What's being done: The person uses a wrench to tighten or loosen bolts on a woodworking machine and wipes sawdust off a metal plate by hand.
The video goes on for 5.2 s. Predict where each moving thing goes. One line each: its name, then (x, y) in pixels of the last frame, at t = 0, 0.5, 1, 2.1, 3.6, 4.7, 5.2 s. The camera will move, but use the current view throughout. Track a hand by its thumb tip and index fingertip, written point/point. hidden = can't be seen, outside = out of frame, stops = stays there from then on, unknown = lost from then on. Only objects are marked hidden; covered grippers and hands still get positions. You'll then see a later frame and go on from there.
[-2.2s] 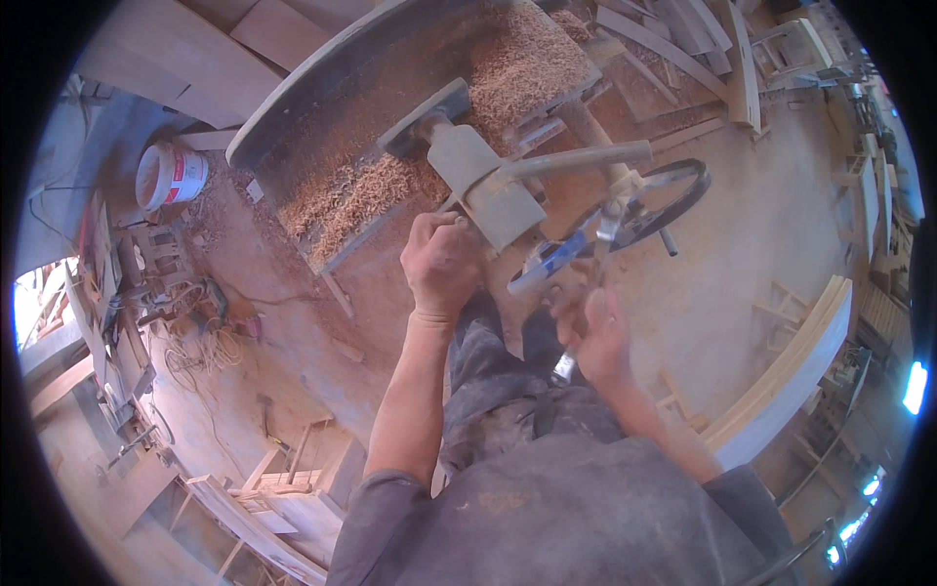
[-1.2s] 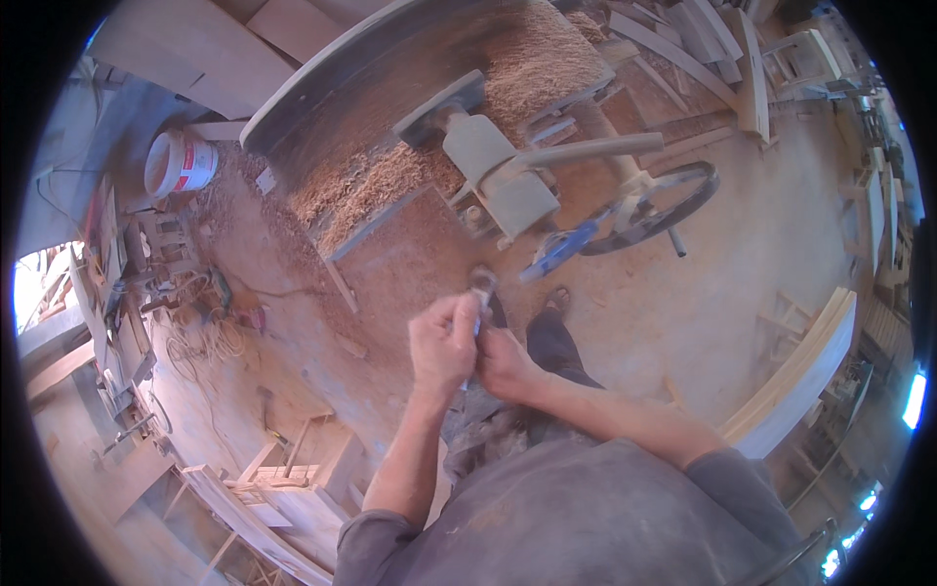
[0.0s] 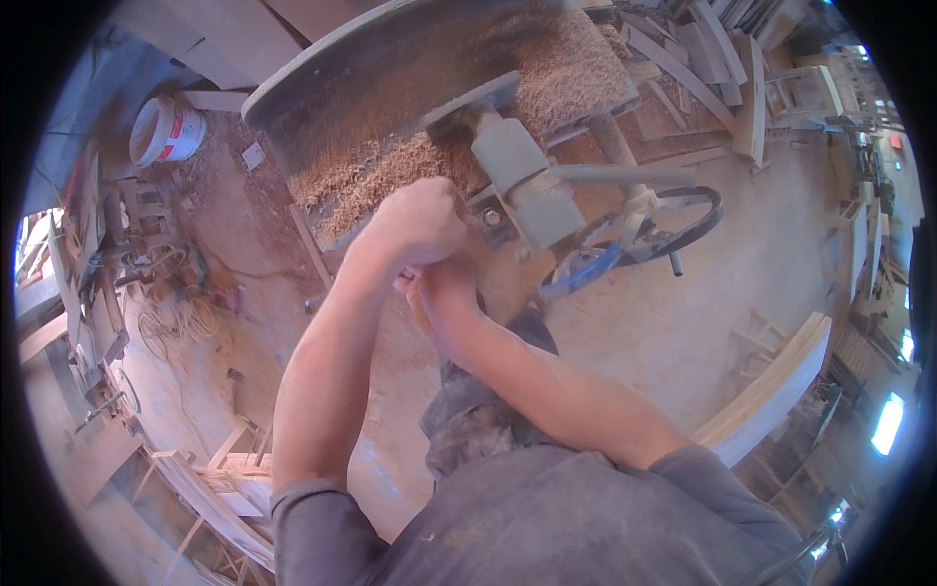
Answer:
silver ring wrench: (410, 272) (459, 316) (499, 322) (478, 308) (502, 318) (419, 301) (384, 250)
left hand: (459, 225)/(450, 226) (484, 232)/(484, 266) (496, 254)/(515, 284) (488, 252)/(496, 283) (502, 266)/(517, 286) (470, 234)/(446, 253) (469, 218)/(440, 224)
right hand: (409, 240)/(411, 233) (460, 287)/(452, 272) (498, 284)/(484, 280) (478, 290)/(469, 295) (501, 290)/(486, 298) (414, 272)/(404, 263) (396, 230)/(395, 222)

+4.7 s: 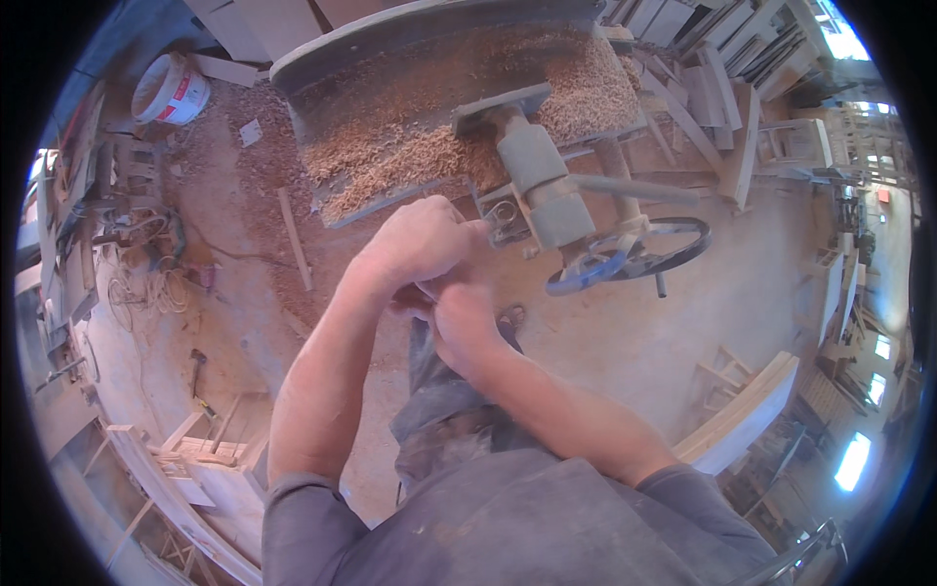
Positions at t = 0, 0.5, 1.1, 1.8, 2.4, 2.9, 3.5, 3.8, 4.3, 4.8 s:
silver ring wrench: (420, 289) (390, 232) (413, 278) (477, 307) (484, 296) (523, 310) (468, 310) (489, 315) (458, 303) (467, 305)
left hand: (480, 229)/(451, 246) (481, 214)/(449, 217) (481, 233)/(455, 245) (494, 253)/(490, 286) (488, 347)/(461, 315) (535, 331)/(523, 307) (449, 326)/(453, 307) (472, 331)/(479, 312) (421, 319)/(429, 295) (454, 318)/(453, 295)
right hand: (421, 258)/(410, 248) (412, 213)/(409, 206) (418, 261)/(410, 254) (466, 298)/(450, 289) (476, 310)/(477, 340) (521, 328)/(527, 334) (467, 303)/(462, 323) (480, 307)/(470, 323) (448, 283)/(442, 314) (472, 251)/(466, 263)

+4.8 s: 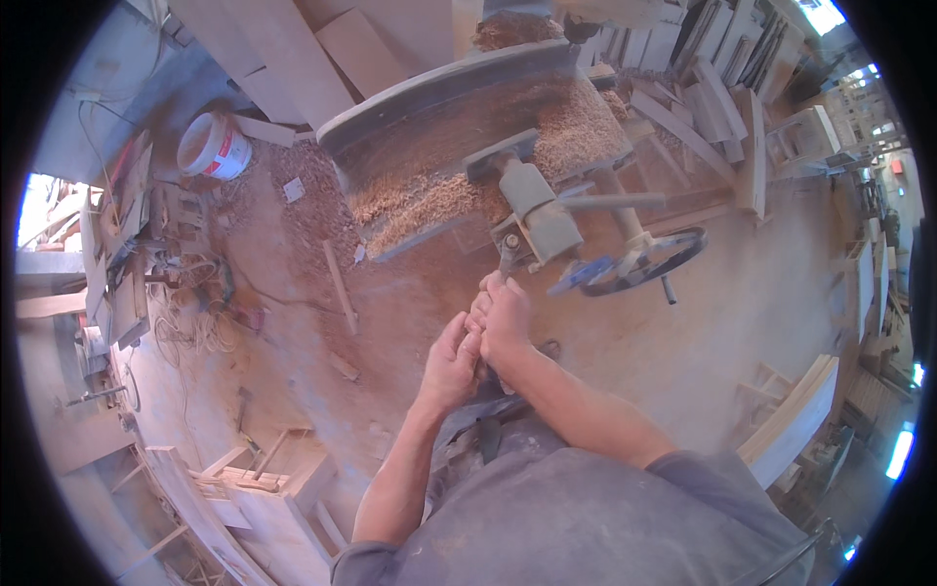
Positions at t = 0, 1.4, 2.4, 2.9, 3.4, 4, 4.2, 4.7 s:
silver ring wrench: (488, 315) (475, 315) (471, 311) (437, 292) (383, 197) (383, 197) (383, 197) (396, 184)
left hand: (478, 328)/(478, 313) (488, 175)/(503, 151) (468, 313)/(466, 322) (436, 297)/(438, 314) (497, 154)/(482, 143) (487, 157)/(481, 148) (489, 155)/(485, 147) (417, 187)/(385, 169)
right hand: (491, 274)/(487, 284) (493, 267)/(489, 275) (490, 265)/(481, 267) (458, 290)/(454, 273) (595, 274)/(576, 264) (586, 274)/(577, 276) (591, 272)/(581, 271) (601, 285)/(576, 279)

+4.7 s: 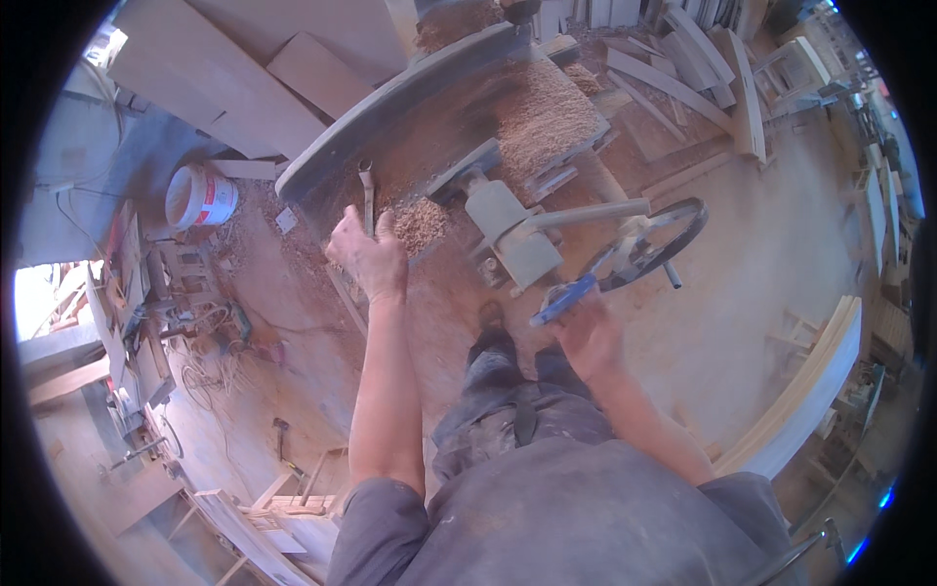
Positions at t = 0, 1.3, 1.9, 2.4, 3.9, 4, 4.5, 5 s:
silver ring wrench: (369, 217) (556, 382) (510, 374) (449, 340) (450, 349) (440, 344) (530, 357) (478, 361)
left hand: (387, 219)/(352, 208) (480, 273)/(492, 255) (491, 270)/(486, 262) (481, 283)/(486, 297) (488, 285)/(482, 319) (485, 282)/(476, 314) (519, 295)/(532, 318) (495, 304)/(495, 330)
right hand: (594, 290)/(567, 287) (561, 392)/(546, 405) (495, 393)/(493, 394) (439, 339)/(430, 335) (439, 348)/(428, 344) (429, 342)/(422, 331) (529, 368)/(523, 384) (456, 366)/(448, 361)

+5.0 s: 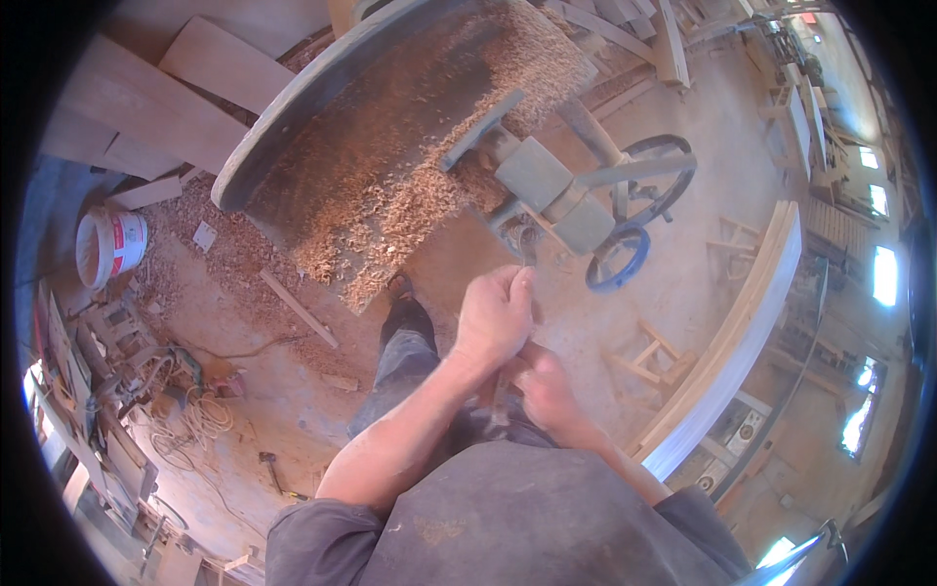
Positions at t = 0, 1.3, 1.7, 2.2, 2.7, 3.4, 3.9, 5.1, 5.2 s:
silver ring wrench: (514, 340) (537, 321) (643, 328) (627, 276) (635, 274) (644, 263) (639, 274) (632, 312) (652, 301)
grey metal clamp with blue handwheel: (556, 195) (556, 195) (553, 193) (547, 203) (551, 216) (547, 225) (544, 230) (537, 257) (534, 244)
metal hex bolt: (526, 236) (522, 230) (521, 231) (525, 241) (532, 250) hidden hidden (536, 248) (535, 268)
left hand: (527, 276)/(531, 304) (518, 277)/(524, 302) (457, 163)/(457, 134) (454, 178)/(469, 143) (482, 167)/(485, 143) (467, 180)/(474, 153) (480, 175)/(484, 152) (528, 168)/(552, 148) (512, 171)/(526, 147)
right hand: (504, 355)/(487, 352) (532, 348)/(527, 362) (604, 317)/(597, 306) (618, 261)/(608, 249) (617, 273)/(616, 252) (623, 264)/(623, 248) (615, 281)/(615, 254) (581, 336)/(600, 330) (615, 307)/(624, 302)

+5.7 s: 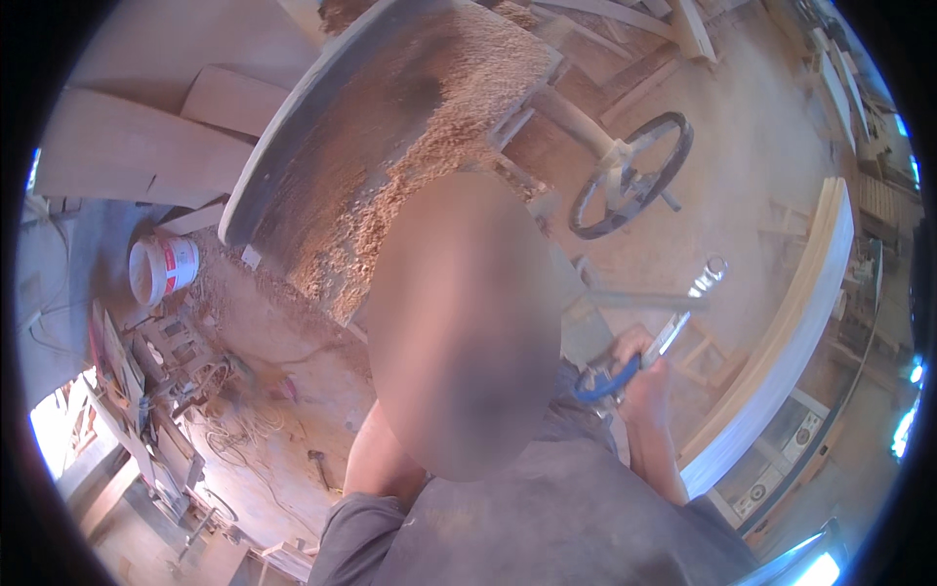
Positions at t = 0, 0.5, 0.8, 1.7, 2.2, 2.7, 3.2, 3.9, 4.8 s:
silver ring wrench: (660, 340) (600, 366) (497, 365) (344, 334) (596, 357) (621, 370) (647, 339) hidden (656, 304)
grey metal clamp with blue handwheel: (571, 305) (558, 344) (507, 353) (304, 243) (304, 243) hidden hidden hidden hidden
metal hex bolt: (520, 354) (532, 399) hidden hidden hidden hidden hidden hidden hidden
left hand: (491, 250)/(505, 215) (487, 358)/(491, 342) (420, 378)/(420, 370) (370, 453)/(370, 448) (379, 433)/(369, 422) (320, 247)/(282, 246) (579, 103)/(545, 62) (490, 35)/(475, 40) (271, 327)/(248, 324)
right hand: (624, 351)/(625, 363) (588, 387)/(588, 375) (491, 374)/(486, 373) (360, 347)/(353, 346) (600, 371)/(599, 366) (619, 389)/(617, 383) (638, 368)/(630, 358) (654, 357)/(648, 350) (658, 331)/(651, 325)

